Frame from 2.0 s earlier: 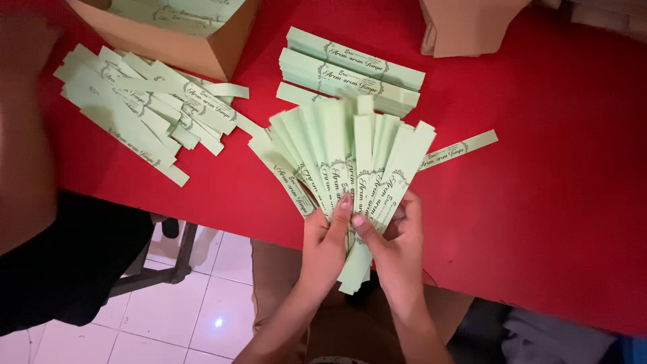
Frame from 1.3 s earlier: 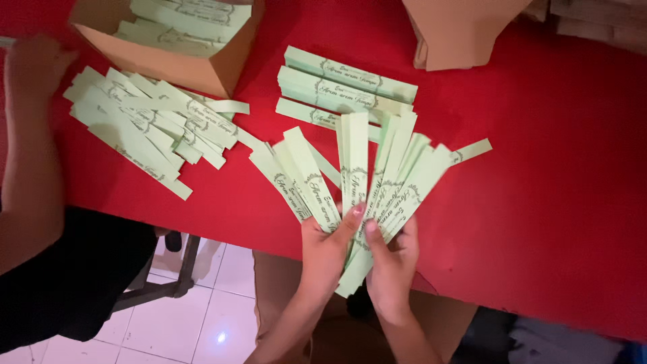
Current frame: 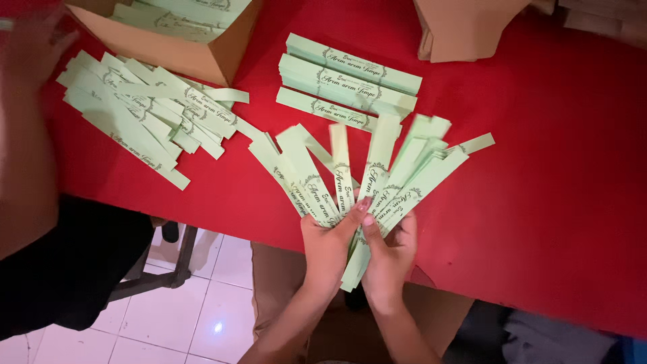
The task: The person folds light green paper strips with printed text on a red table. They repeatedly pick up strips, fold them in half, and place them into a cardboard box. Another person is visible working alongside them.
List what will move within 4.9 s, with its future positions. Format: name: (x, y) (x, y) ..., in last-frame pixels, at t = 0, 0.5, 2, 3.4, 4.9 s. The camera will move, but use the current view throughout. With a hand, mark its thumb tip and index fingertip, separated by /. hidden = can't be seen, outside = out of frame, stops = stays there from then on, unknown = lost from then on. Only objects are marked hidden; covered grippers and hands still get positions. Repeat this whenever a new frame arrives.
bundle of green paper strips: (368, 192) (365, 196) (367, 192) (363, 204) (351, 207)
left hand: (368, 209)/(365, 196) (349, 202)/(351, 186) (337, 205)/(356, 214) (341, 203)/(329, 232) (364, 177)/(372, 181)
right hand: (368, 220)/(392, 197) (367, 221)/(383, 200) (357, 226)/(380, 205) (352, 238)/(349, 215) (357, 232)/(363, 191)

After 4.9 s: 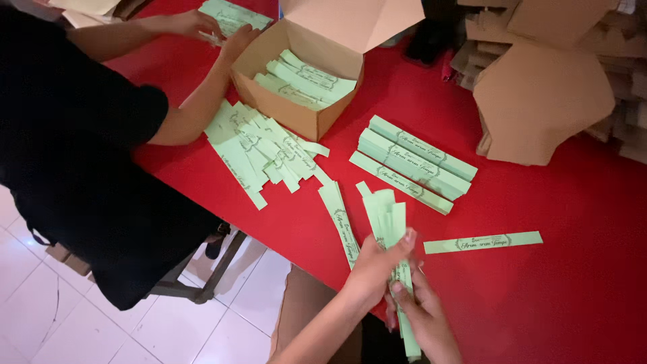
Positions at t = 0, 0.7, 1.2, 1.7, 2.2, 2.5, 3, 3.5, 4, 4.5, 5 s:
bundle of green paper strips: (396, 261) (399, 265) (436, 274) (429, 274) (442, 276) (447, 294) (465, 305) (487, 317) (499, 318) stops
left hand: (415, 235)/(420, 242) (408, 222)/(397, 263) (438, 265)/(445, 260) (433, 266)/(435, 253) (447, 270)/(449, 255) (449, 290)/(452, 270) (439, 304)/(450, 298) (446, 312)/(466, 299) (450, 315)/(471, 302) (451, 309)/(465, 303) (446, 313)/(464, 307)
right hand: (397, 286)/(407, 253) (403, 306)/(410, 285) (433, 306)/(427, 289) (433, 312)/(431, 299) (446, 311)/(445, 297) (458, 313)/(449, 313) (502, 330)/(501, 321) (512, 338)/(523, 331) (516, 342)/(531, 324) (520, 338)/(525, 329) (518, 339)/(525, 329)

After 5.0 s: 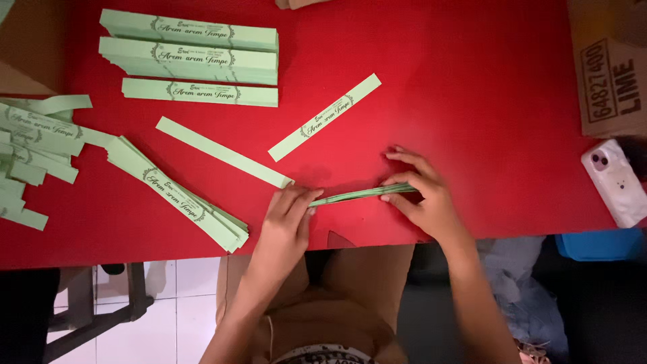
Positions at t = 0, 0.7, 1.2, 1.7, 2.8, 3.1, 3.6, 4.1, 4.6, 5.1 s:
bundle of green paper strips: (356, 194) (343, 225) (275, 265) (220, 265) (204, 275) (208, 256) (223, 249) (263, 280) (109, 304) (68, 273)
single green paper strip: (325, 117) (325, 117) (325, 117) (352, 137) (203, 239) (224, 226) hidden hidden hidden hidden
single green paper strip: (225, 153) (225, 153) (225, 153) (225, 153) (225, 153) (225, 153) (225, 153) (225, 153) (221, 153) (326, 219)
left hand: (311, 214)/(322, 199) (286, 256)/(309, 228) (260, 275)/(302, 282) (198, 252)/(240, 261) (206, 229)/(248, 227) (199, 224)/(246, 220) (212, 227)/(246, 236) (252, 267)/(295, 287) (71, 356)/(144, 298) (56, 288)/(111, 288)
right hand: (379, 197)/(381, 186) (396, 213)/(387, 213) (295, 249)/(275, 248) (333, 202)/(325, 152) (221, 314)/(203, 304) (214, 319)/(203, 290) (271, 261)/(257, 232) (274, 200)/(239, 183) (232, 227)/(217, 178) (394, 260)/(361, 241)

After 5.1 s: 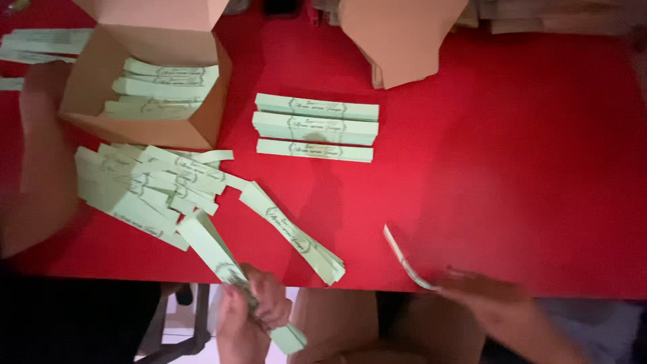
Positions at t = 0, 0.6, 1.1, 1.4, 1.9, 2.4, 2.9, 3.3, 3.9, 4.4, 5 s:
bundle of green paper strips: (239, 281) (339, 243) (361, 232) (388, 250) (377, 268) (384, 250) (399, 286) (397, 285) (397, 282) (393, 285) (239, 305)
single green paper strip: (406, 263) (374, 237) (440, 227) (391, 313) hidden hidden hidden hidden hidden hidden hidden
small stack of green paper strips: (291, 233) (291, 233) (291, 233) (291, 233) (291, 233) (291, 233) (291, 233) (291, 233) (291, 233) (291, 233) (278, 224)
left hand: (235, 291)/(261, 298) (334, 240)/(371, 233) (360, 220)/(375, 235) (400, 227)/(411, 241) (392, 230)/(403, 262) (386, 228)/(399, 255) (390, 259)/(409, 294) (392, 253)/(407, 229) (390, 247)/(423, 260) (381, 261)/(416, 285) (233, 295)/(260, 290)
right hand: (484, 307)/(453, 284) (387, 301)/(382, 244) (471, 305)/(463, 278) (430, 291)/(440, 295) (401, 244)/(398, 228) (431, 191)/(448, 182) (446, 260)/(407, 167) (420, 202)/(405, 171) (426, 189)/(399, 178) (417, 194)/(401, 192) (288, 250)/(288, 213)

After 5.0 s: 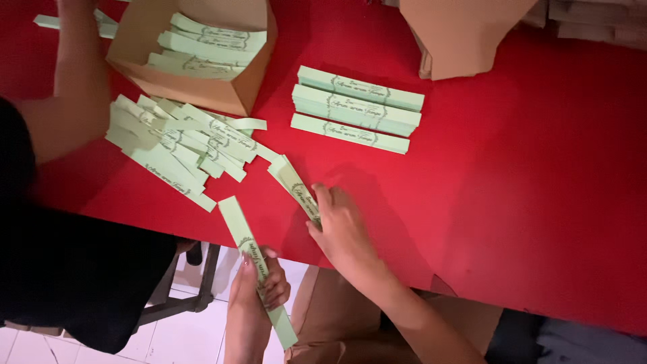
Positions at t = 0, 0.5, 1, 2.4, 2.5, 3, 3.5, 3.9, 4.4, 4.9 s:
bundle of green paper strips: (258, 271) (269, 267) (274, 267) (330, 284) (333, 282) (337, 285) (329, 288) (322, 263) (380, 262) (412, 254)
small stack of green paper strips: (305, 200) (311, 210) (314, 213) (313, 205) stops
left hand: (253, 261)/(279, 261) (260, 253)/(288, 254) (263, 250)/(293, 255) (341, 251)/(347, 277) (344, 247)/(347, 278) (343, 247)/(358, 286) (342, 244)/(352, 280) (320, 233)/(357, 251) (382, 228)/(408, 256) (408, 222)/(433, 252)
right hand: (309, 228)/(315, 192) (320, 219)/(321, 188) (323, 218)/(323, 190) (334, 299)/(335, 292) (339, 308)/(338, 294) (348, 294)/(341, 291) (351, 287)/(328, 285) (376, 222)/(364, 196) (428, 198)/(373, 170) (456, 176)/(435, 188)

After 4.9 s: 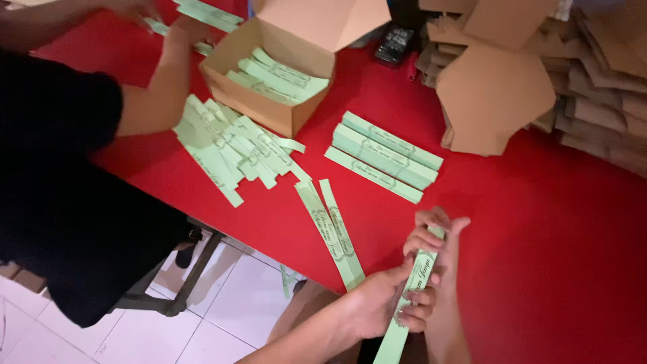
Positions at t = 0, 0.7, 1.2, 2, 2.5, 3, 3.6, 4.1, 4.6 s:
bundle of green paper strips: (414, 288) (447, 265) (445, 266) (436, 257) (440, 255) (439, 253) (438, 253) (431, 256) (431, 255)
left hand: (416, 257)/(435, 289) (419, 288)/(417, 290) (402, 265)/(416, 249) (393, 246)/(397, 239) (387, 244)/(397, 229) (392, 245)/(411, 223) (390, 245)/(398, 234) (386, 244)/(386, 238) (381, 238)/(374, 240)
right hand: (465, 228)/(445, 233) (491, 258)/(473, 226) (463, 287)/(472, 259) (463, 279)/(464, 267) (468, 282)/(475, 260) (462, 281)/(471, 260) (465, 275)/(470, 262) (469, 281)/(469, 272) (476, 283)/(479, 276)

